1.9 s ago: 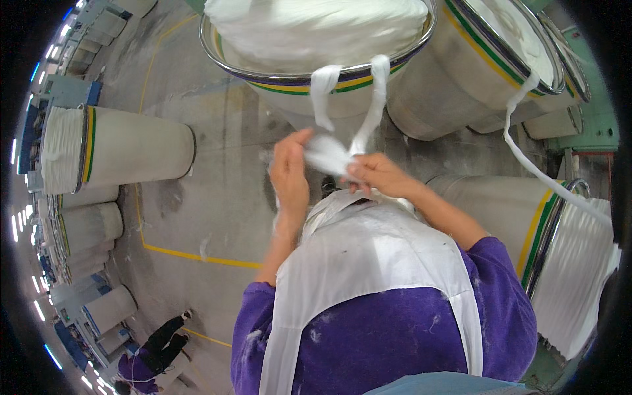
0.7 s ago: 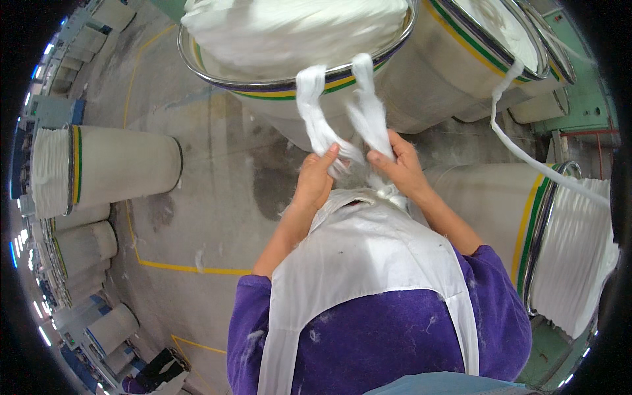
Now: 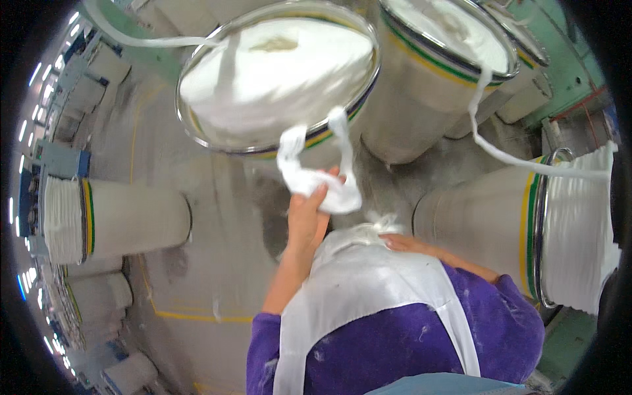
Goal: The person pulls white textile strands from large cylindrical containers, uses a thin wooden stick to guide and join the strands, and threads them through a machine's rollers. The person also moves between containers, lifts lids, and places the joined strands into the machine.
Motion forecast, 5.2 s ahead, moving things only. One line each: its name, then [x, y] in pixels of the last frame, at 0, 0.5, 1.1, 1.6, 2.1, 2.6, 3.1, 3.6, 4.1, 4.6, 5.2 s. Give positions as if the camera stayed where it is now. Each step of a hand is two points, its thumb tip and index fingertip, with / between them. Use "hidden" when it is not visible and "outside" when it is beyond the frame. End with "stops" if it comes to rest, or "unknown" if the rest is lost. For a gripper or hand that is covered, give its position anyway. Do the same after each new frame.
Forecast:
thin wooden stick: hidden hidden hidden [401, 220] [335, 202] [363, 187] [364, 183] [361, 180] [362, 191] [378, 187] [423, 173]
white sliver strand: [293, 168] [296, 158] [295, 163] [288, 162] [289, 169] [285, 171] [286, 165] [280, 159] [276, 157] [283, 153] [287, 167]
white sliver strand: [346, 158] [352, 156] [354, 157] [343, 156] [343, 159] [338, 153] [341, 150] [341, 149] [344, 150] [353, 149] [343, 177]
left hand: [324, 187]/[320, 170] [316, 172]/[312, 153] [319, 185]/[314, 166] [299, 175]/[298, 157] [305, 186]/[307, 172] [309, 188]/[304, 175] [310, 178]/[305, 162] [307, 174]/[299, 149] [284, 161]/[288, 151] [296, 143]/[310, 136] [312, 196]/[325, 189]
right hand: [384, 245]/[378, 238] [318, 251]/[318, 254] [322, 245]/[319, 236] [426, 236]/[412, 231] [364, 242]/[354, 229] [396, 194]/[397, 187] [401, 188]/[412, 184] [393, 188]/[399, 180] [386, 200]/[389, 195] [390, 195]/[396, 186] [430, 168]/[429, 163]

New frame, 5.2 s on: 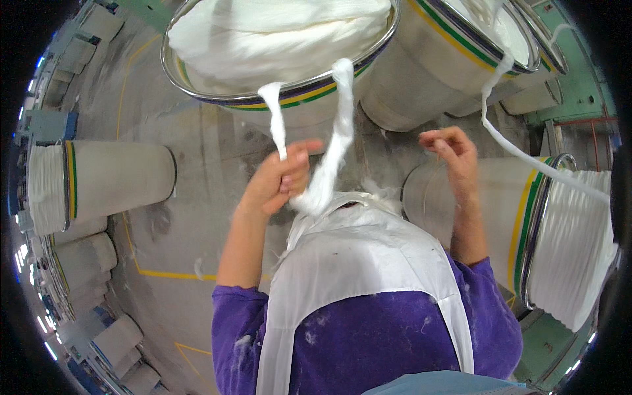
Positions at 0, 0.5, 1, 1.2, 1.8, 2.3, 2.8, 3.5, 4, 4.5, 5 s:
sliver can with green and yellow stripes: [286, 84] [286, 84] [286, 84] [286, 84] [284, 93] [296, 93] [326, 83] stops
coiled stack of white sliver: [279, 38] [279, 38] [279, 38] [279, 38] [281, 49] [288, 55] [287, 51] [261, 46] [266, 12] [248, 34] [254, 47]
white sliver strand: [276, 120] [279, 103] [279, 103] [279, 103] [279, 103] hidden hidden hidden hidden hidden hidden
white sliver strand: [339, 138] [327, 96] [327, 96] [327, 96] [327, 96] hidden hidden hidden hidden hidden hidden
white sliver strand: hidden hidden hidden hidden hidden hidden hidden hidden hidden [448, 85] [397, 38]
left hand: [301, 156]/[317, 150] [275, 205]/[269, 191] [237, 161]/[238, 145] [224, 93]/[228, 83] [198, 92]/[200, 82] [205, 128]/[219, 129] [327, 133]/[322, 145] [296, 137]/[285, 125] [290, 108]/[274, 90] [268, 97]/[264, 85] [273, 104]/[275, 85]
right hand: [435, 143]/[434, 137] [298, 206]/[303, 199] [298, 185]/[290, 178] [358, 87]/[358, 75] [355, 150]/[363, 135] [336, 102]/[333, 99] [329, 106]/[322, 102] [347, 155]/[341, 135] outside [532, 137]/[526, 118] [444, 86]/[427, 79]

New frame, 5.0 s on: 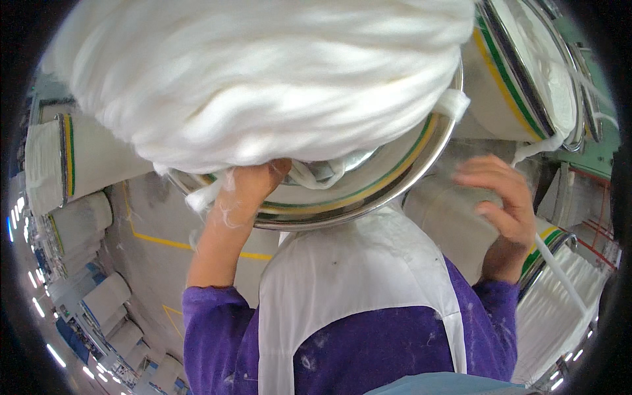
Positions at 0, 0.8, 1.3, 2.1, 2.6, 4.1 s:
sliver can with green and yellow stripes: [326, 183] [326, 183] [326, 183] [282, 91] [285, 57] [306, 15]
coiled stack of white sliver: [262, 74] [270, 78] [268, 81] [269, 26] [273, 2] outside
white sliver strand: [452, 104] [452, 104] [444, 110] [413, 103] [353, 83] hidden
left hand: [281, 147]/[286, 125] [318, 156]/[311, 155] [300, 138]/[292, 132] [300, 146]/[282, 130] [239, 86]/[230, 65] [246, 276]/[245, 279]
right hand: [480, 207]/[466, 182] [333, 168]/[326, 156] [445, 124]/[440, 101] [406, 143]/[397, 136] [352, 112]/[344, 113] [176, 144]/[177, 139]

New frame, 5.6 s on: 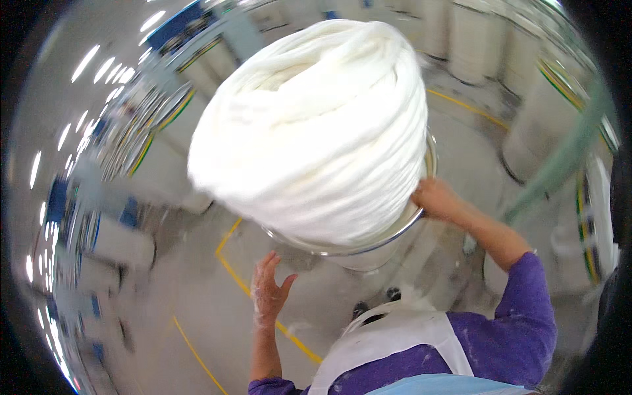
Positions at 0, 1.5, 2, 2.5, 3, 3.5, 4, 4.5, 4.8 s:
heaped sliver can with green and yellow stripes: [326, 163] [528, 326] [535, 371] outside hidden hidden hidden hidden hidden
white sliver strand: hidden hidden hidden hidden hidden hidden hidden [558, 324] [566, 340]
left hand: [294, 276]/[279, 262] [447, 349]/[467, 342] [484, 374]/[499, 373] [515, 383]/[526, 382] [532, 373]/[537, 383] [544, 289]/[544, 294] [577, 292]/[570, 304] [575, 284]/[571, 293] [577, 299]/[574, 305]
right hand: [417, 216]/[417, 203] outside outside outside unknown

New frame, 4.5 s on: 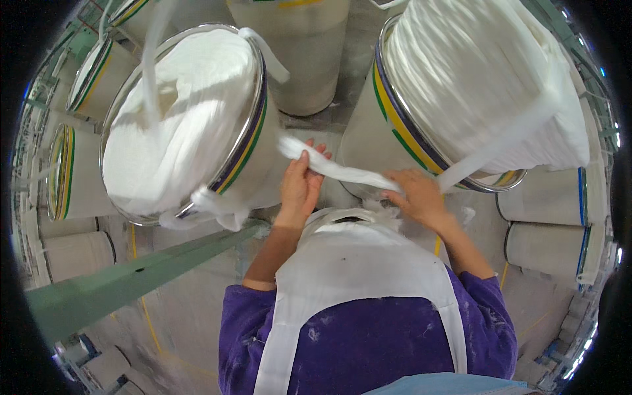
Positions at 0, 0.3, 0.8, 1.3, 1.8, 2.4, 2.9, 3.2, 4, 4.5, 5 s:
thin wooden stick: hidden hidden hidden hidden hidden hidden hidden hidden hidden [389, 174] [334, 112]
white sliver strand: [267, 54] [267, 54] [264, 51] [285, 81] [287, 75] [296, 74] [282, 70] [277, 66] [268, 71] [280, 67] [276, 65]
white sliver strand: [380, 181] [410, 156] [416, 157] [425, 142] [397, 130] [411, 144] [403, 146] [392, 144] [387, 144] [407, 145] [419, 143]
left hand: [302, 152]/[314, 144] [339, 160]/[342, 146] [286, 59]/[262, 62] [287, 89]/[300, 86] [299, 95]/[301, 92] [287, 85]/[316, 81] [304, 107]/[303, 87] [299, 106]/[298, 83] [288, 107]/[288, 88] [300, 94]/[310, 79] [294, 83]/[307, 79]
right hand: [385, 193]/[389, 176] [358, 154]/[351, 138] [382, 159]/[379, 175] [391, 127]/[381, 138] [323, 99]/[332, 90] [335, 114]/[339, 127] [381, 236]/[378, 219] [392, 247]/[390, 240] [292, 217]/[290, 208] [397, 180]/[386, 176] [354, 144]/[347, 133]

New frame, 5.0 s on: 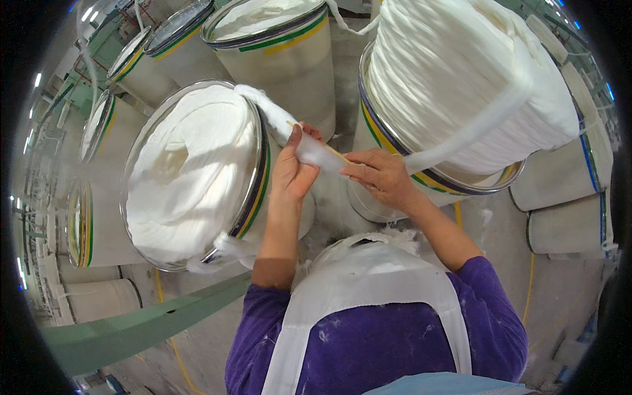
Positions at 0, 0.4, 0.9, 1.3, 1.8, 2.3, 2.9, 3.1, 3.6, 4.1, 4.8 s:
thin wooden stick: [331, 150] [357, 137] [358, 137] [355, 142] [351, 152] [371, 157] [493, 213] [491, 224] [487, 241] [509, 232] hidden
white sliver strand: [274, 115] [278, 112] [273, 114] [268, 125] [266, 124] [262, 125] [263, 130] [264, 129] [265, 138] hidden hidden
white sliver strand: [415, 161] [381, 173] [379, 167] [377, 151] [387, 146] [397, 132] [398, 163] [401, 159] [425, 171] hidden hidden
left hand: [293, 129]/[303, 123] [312, 126]/[312, 121] [306, 128]/[302, 115] [299, 128]/[296, 113] [284, 119]/[286, 112] [280, 116]/[289, 109] [280, 125]/[294, 123] [282, 125]/[295, 123] [297, 164]/[303, 156] [440, 246]/[441, 237] [492, 143]/[495, 140]
right hand: [354, 176]/[345, 167] [388, 149]/[388, 142] [382, 149]/[392, 145] [376, 150]/[389, 145] [371, 161]/[381, 155] [381, 163]/[389, 158] [490, 223]/[493, 212] [374, 218]/[377, 185] [472, 238]/[473, 228] [513, 226]/[507, 230] [531, 154]/[527, 153]

